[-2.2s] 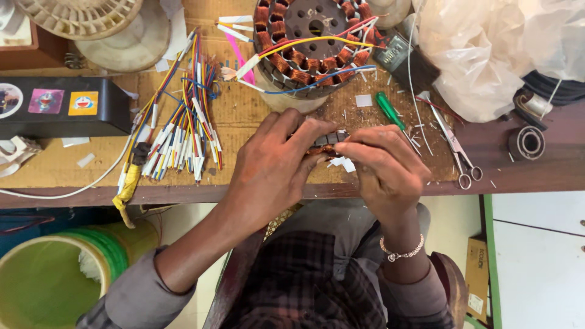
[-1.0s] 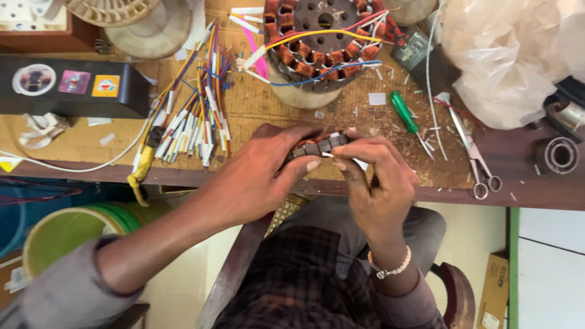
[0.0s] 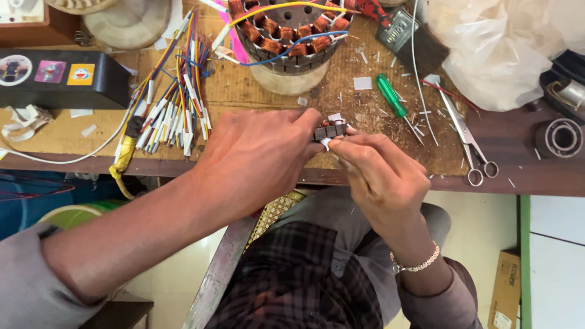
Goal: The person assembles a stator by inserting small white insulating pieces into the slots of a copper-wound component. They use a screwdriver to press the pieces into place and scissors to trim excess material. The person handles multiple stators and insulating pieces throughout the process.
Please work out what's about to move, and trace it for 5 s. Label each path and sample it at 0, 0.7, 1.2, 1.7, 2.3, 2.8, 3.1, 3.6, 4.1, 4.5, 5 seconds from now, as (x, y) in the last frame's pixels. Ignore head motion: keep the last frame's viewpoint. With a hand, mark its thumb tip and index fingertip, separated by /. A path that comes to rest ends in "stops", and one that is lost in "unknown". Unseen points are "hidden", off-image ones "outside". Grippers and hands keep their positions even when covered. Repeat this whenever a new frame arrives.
copper-wound stator without lead wires: (315, 133) (325, 135) (323, 129) (313, 131) (292, 159) (292, 158) (290, 159) (287, 158) (288, 157) (288, 159) (305, 161)
small white insulating piece: (325, 143) (332, 144) (323, 141) (314, 138) (297, 173) (301, 180) (298, 184) (295, 184) (297, 183) (300, 179) (320, 167)
left hand: (318, 149)/(299, 134) (301, 150)/(300, 139) (293, 150)/(300, 128) (287, 150)/(294, 124) (295, 184)/(281, 133) (302, 187)/(282, 152) (301, 188)/(282, 156) (299, 188)/(279, 158) (298, 192)/(280, 163) (300, 191)/(283, 164) (301, 184)/(303, 144)
right hand: (339, 149)/(339, 140) (337, 155)/(336, 144) (328, 138)/(327, 136) (323, 140)/(325, 137) (299, 175)/(312, 144) (298, 183)/(310, 148) (295, 186)/(306, 151) (295, 184)/(303, 155) (292, 188)/(302, 159) (295, 186)/(305, 160) (317, 173)/(332, 149)

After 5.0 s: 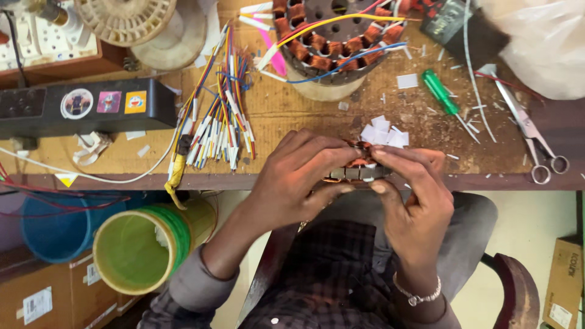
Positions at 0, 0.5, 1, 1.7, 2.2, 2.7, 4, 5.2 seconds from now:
copper-wound stator without lead wires: (352, 167) (341, 150) (342, 158) (344, 142) (334, 137) stops
small white insulating piece: hidden hidden hidden hidden hidden hidden (421, 178) (394, 229)
steel scissors: (526, 125) (526, 125) (526, 125) (526, 125) (526, 125) (526, 125) (544, 143) (538, 164)
short red wire: (512, 86) (512, 86) (512, 86) (512, 86) (512, 86) (512, 86) (512, 86) (523, 111)
left hand: (348, 190)/(350, 152) (338, 169)/(332, 114) (345, 169)/(355, 129) (336, 155)/(355, 118) (342, 154)/(317, 93) (334, 151)/(306, 98) (404, 193)/(423, 181) (391, 222)/(395, 218)
right hand: (365, 178)/(380, 154) (349, 175)/(362, 159) (375, 161)/(373, 163) (362, 148)/(369, 147) (372, 168)/(398, 139) (485, 159)/(476, 157) (558, 174)/(570, 165) (542, 207)/outside

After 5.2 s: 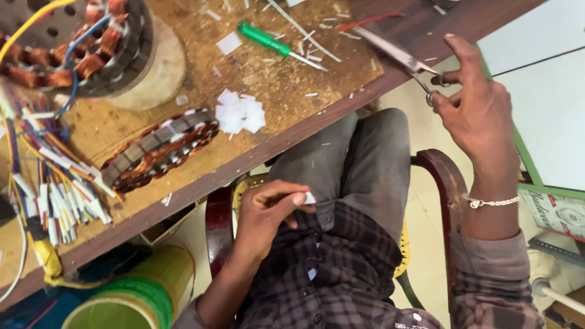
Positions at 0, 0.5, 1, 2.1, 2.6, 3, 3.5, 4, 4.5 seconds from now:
small white insulating piece: (309, 197) (322, 159) (312, 147) (313, 156) (307, 152) (321, 150) (328, 160) (291, 154) (288, 159)
steel scissors: (407, 62) (365, 170) (330, 180) (336, 181) (334, 175) (441, 121) (420, 122) (318, 189) (321, 185)
short red wire: (370, 20) (428, 67) stops
left hand: (302, 193)/(306, 187) (314, 155)/(317, 150) (303, 143)/(305, 140) (304, 152)/(305, 148) (301, 145)/(303, 144) (311, 151)/(309, 149) (318, 164)/(319, 153) (283, 151)/(282, 143) (280, 156)/(282, 150)
right hand: (429, 100)/(453, 45) (367, 224)/(347, 191) (340, 239)/(317, 207) (343, 240)/(318, 204) (345, 229)/(333, 211) (361, 163)/(362, 132) (343, 159)/(349, 138) (337, 247)/(310, 210) (336, 243)/(322, 219)

